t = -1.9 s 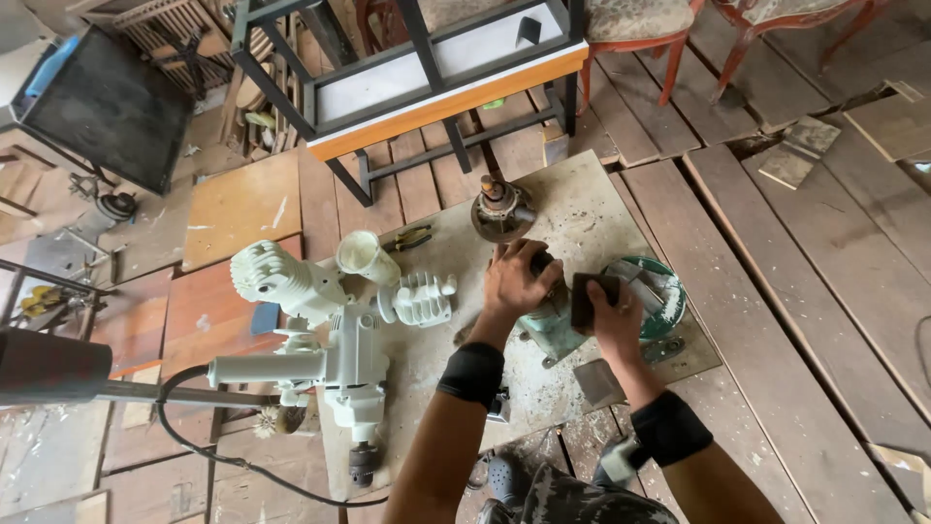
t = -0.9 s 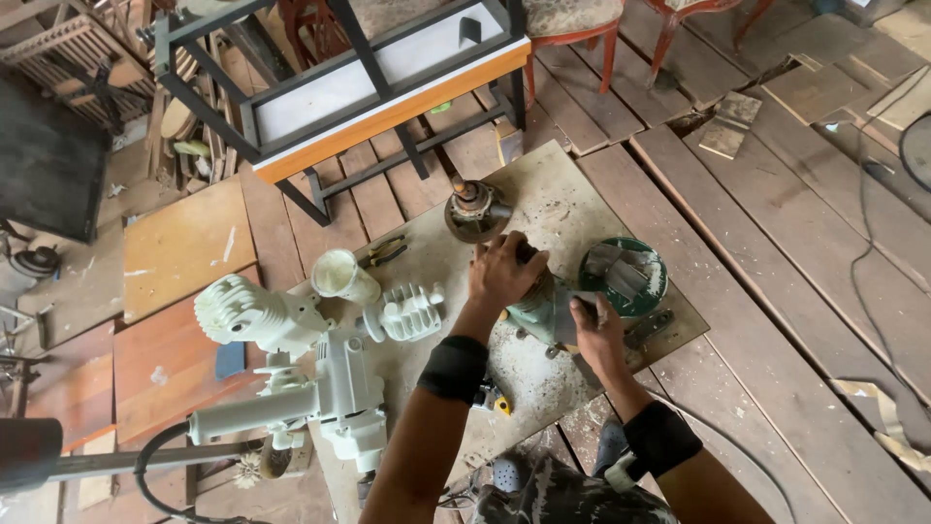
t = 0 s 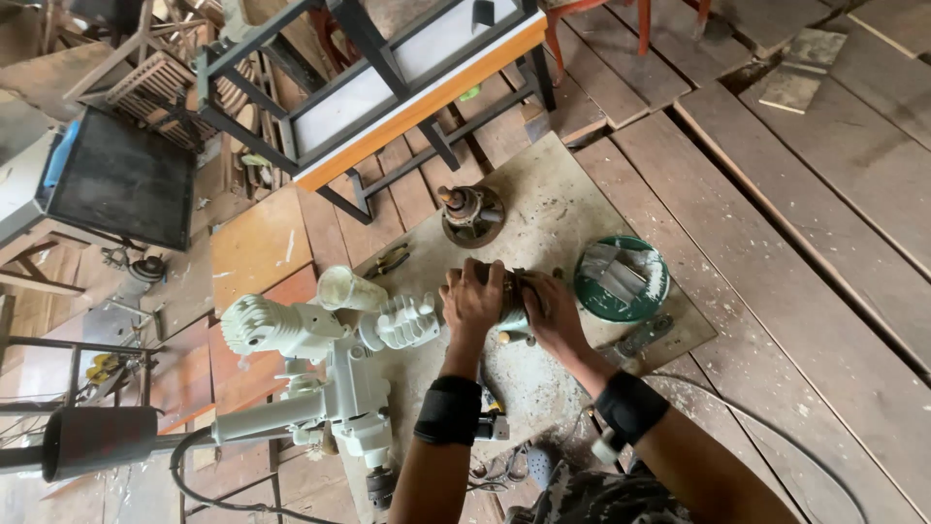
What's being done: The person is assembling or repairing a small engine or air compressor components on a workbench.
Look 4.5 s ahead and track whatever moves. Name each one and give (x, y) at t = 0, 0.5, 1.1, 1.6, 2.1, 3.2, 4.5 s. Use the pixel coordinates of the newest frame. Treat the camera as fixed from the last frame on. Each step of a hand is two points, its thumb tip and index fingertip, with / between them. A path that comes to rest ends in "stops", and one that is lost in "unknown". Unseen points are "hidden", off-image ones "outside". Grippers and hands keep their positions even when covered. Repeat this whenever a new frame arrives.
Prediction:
dark sandpaper sheet: (529, 298) (534, 302) (515, 311) (510, 294) (530, 269) (533, 275) (517, 285)
left hand: (503, 271)/(485, 266) (492, 283)/(491, 274) (495, 269)/(474, 268) (492, 273)/(476, 271) (509, 268)/(491, 263) (519, 278)/(515, 267) (496, 277)/(494, 262)
right hand: (529, 292)/(528, 279) (528, 299)/(519, 281) (523, 324)/(510, 285) (514, 298)/(498, 270) (526, 269)/(506, 258) (534, 285)/(518, 271) (522, 298)/(507, 268)

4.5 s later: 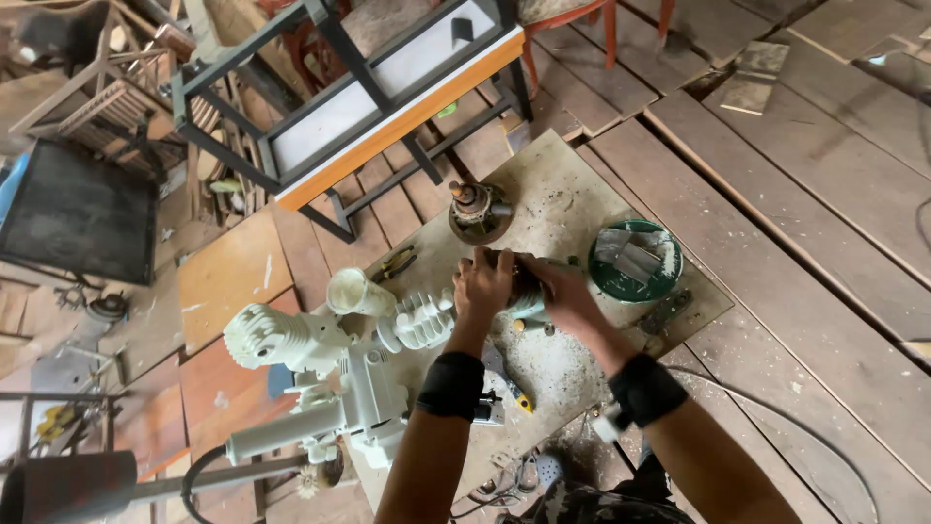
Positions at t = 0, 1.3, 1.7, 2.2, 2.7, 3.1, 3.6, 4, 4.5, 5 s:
green finned compressor pump: (521, 288) (531, 288) (538, 291) (542, 294) (548, 297) (538, 298) stops
dark sandpaper sheet: (535, 274) (534, 264) (543, 271) (561, 282) (575, 256) (560, 271) (562, 293) (601, 292) (561, 260) (559, 271)
left hand: (510, 269)/(505, 257) (514, 269)/(509, 259) (526, 272)/(524, 261) (529, 273)/(531, 261) (535, 259)/(507, 254) stops
right hand: (540, 287)/(524, 258) (535, 277)/(518, 259) (550, 274)/(528, 261) (575, 307)/(553, 281) (577, 263)/(561, 244) (561, 280)/(541, 264) (568, 320)/(551, 298) (599, 295)/(583, 274) (566, 289)/(555, 265) (570, 302)/(556, 281)

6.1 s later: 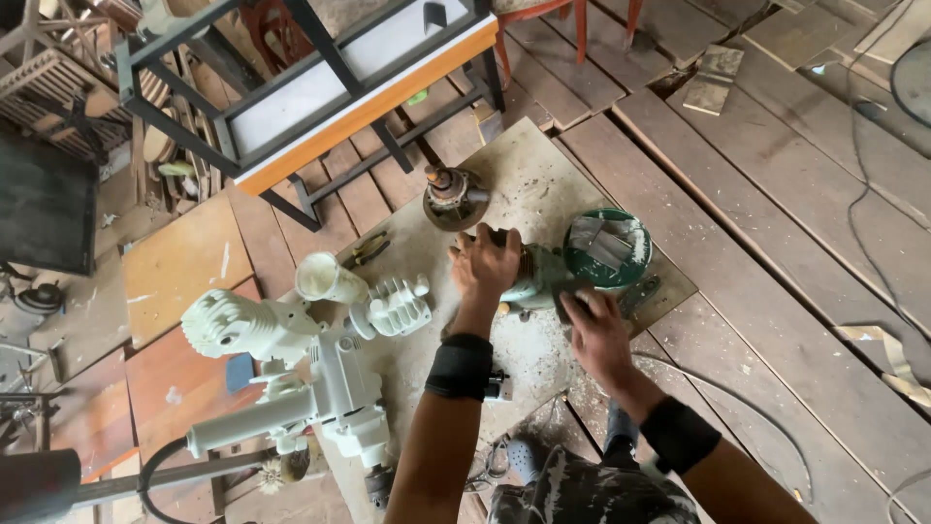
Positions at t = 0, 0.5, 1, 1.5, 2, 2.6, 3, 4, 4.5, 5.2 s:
green finned compressor pump: (527, 277) (522, 269) (518, 268) (533, 263) (538, 258) stops
dark sandpaper sheet: (570, 298) (534, 297) (555, 280) (567, 258) (559, 262) (563, 260) (563, 262) (571, 281) (547, 286) (545, 289)
left hand: (515, 234)/(483, 227) (508, 235)/(475, 222) (509, 231)/(465, 248) (541, 235)/(505, 233) (549, 231)/(519, 216) (559, 227)/(525, 214) (564, 221)/(523, 212) (559, 225)/(522, 214) (558, 230)/(529, 216) (556, 234)/(525, 221)
right hand: (573, 324)/(561, 298) (532, 317)/(527, 294) (555, 301)/(546, 276) (566, 283)/(559, 254) (558, 287)/(554, 262) (560, 294)/(553, 265) (558, 292)/(551, 266) (577, 267)/(579, 257) (550, 268)/(550, 266) (546, 266)/(547, 265)

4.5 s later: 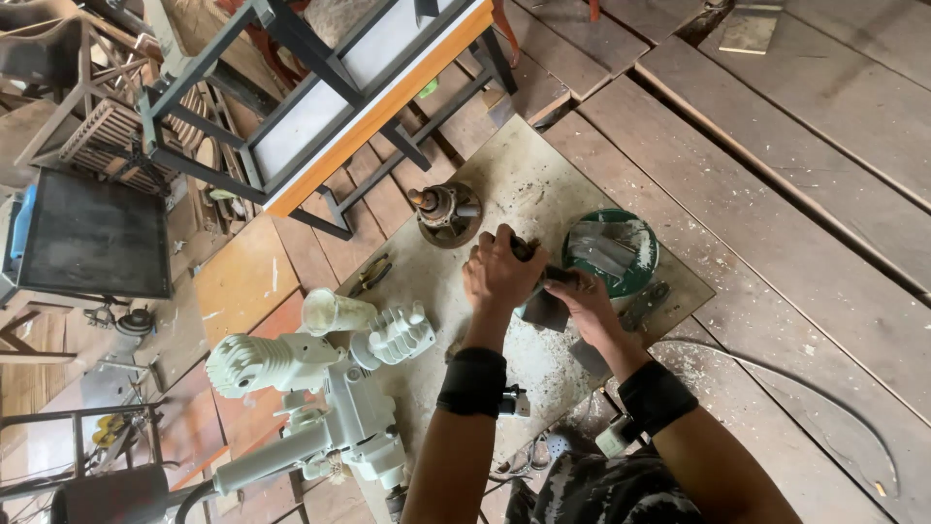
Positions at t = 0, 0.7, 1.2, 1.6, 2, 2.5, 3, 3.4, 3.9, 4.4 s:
dark sandpaper sheet: (548, 303) (546, 305) (551, 295) (549, 306) (579, 308) (566, 306) (562, 311) (566, 315) (563, 314) (556, 313)
right hand: (549, 283)/(550, 280) (545, 281)/(548, 279) (544, 280)/(551, 280) (541, 286)/(546, 283) (568, 292)/(574, 290) (556, 291)/(557, 283) (547, 295)/(550, 289) (551, 299)/(551, 295) (546, 294)/(546, 292) (542, 292)/(547, 292)

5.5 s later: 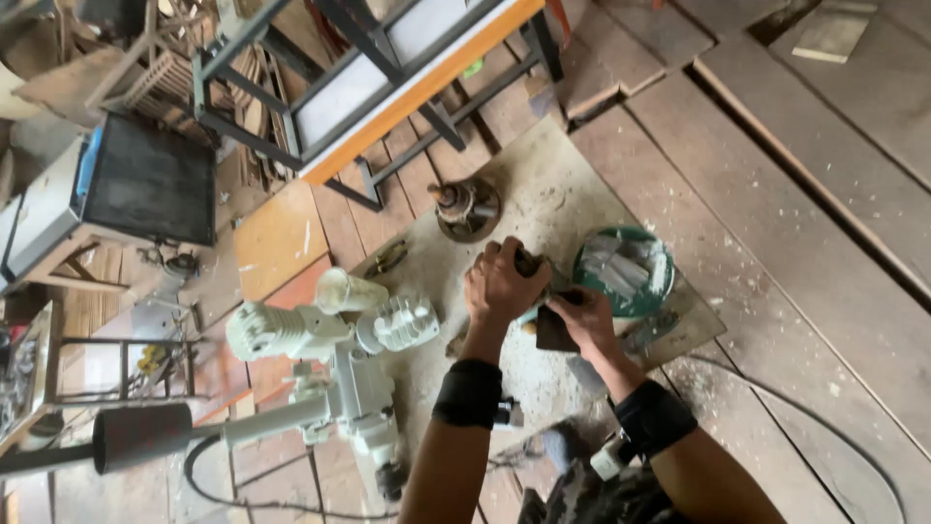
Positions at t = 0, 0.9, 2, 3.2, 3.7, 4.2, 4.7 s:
green finned compressor pump: (532, 290) (532, 294) (465, 326) (484, 305) (504, 301) (524, 290) (507, 288)
dark sandpaper sheet: (557, 323) (586, 290) (522, 315) (501, 306) (555, 296) (601, 271) (582, 276)
left hand: (545, 267)/(520, 253) (539, 270)/(513, 252) (446, 342)/(427, 316) (458, 277)/(453, 268) (493, 260)/(483, 263) (536, 291)/(507, 242) (523, 275)/(459, 241)
right hand: (546, 296)/(548, 296) (576, 262)/(582, 271) (518, 292)/(527, 288) (502, 308)/(494, 291) (562, 292)/(558, 284) (613, 265)/(615, 262) (585, 274)/(586, 252)

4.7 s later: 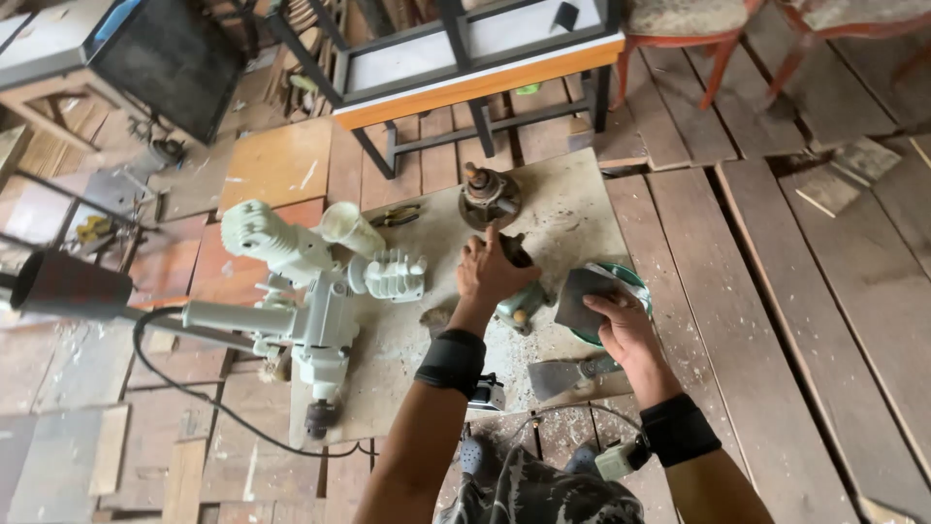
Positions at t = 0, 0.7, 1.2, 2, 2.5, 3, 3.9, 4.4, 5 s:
green finned compressor pump: (516, 282) (503, 276) (506, 274) (490, 268) (505, 271) (504, 272) (497, 268) (503, 271) (495, 271)
dark sandpaper sheet: (585, 300) (560, 244) (509, 253) (513, 248) (512, 236) (516, 240) (520, 246) (507, 236) (499, 235)
left hand: (537, 275)/(491, 221) (509, 302)/(481, 230) (519, 290)/(501, 222) (508, 284)/(487, 222) (520, 286)/(502, 224) (523, 285)/(503, 227) (518, 284)/(491, 223) (521, 286)/(502, 225) (514, 286)/(489, 227)
right hand: (590, 299)/(597, 281) (555, 257)/(554, 245) (511, 272)/(509, 258) (515, 256)/(511, 246) (518, 256)/(514, 244) (518, 256)/(512, 245) (518, 261)/(515, 248) (509, 247)/(506, 234) (503, 248)/(497, 236)

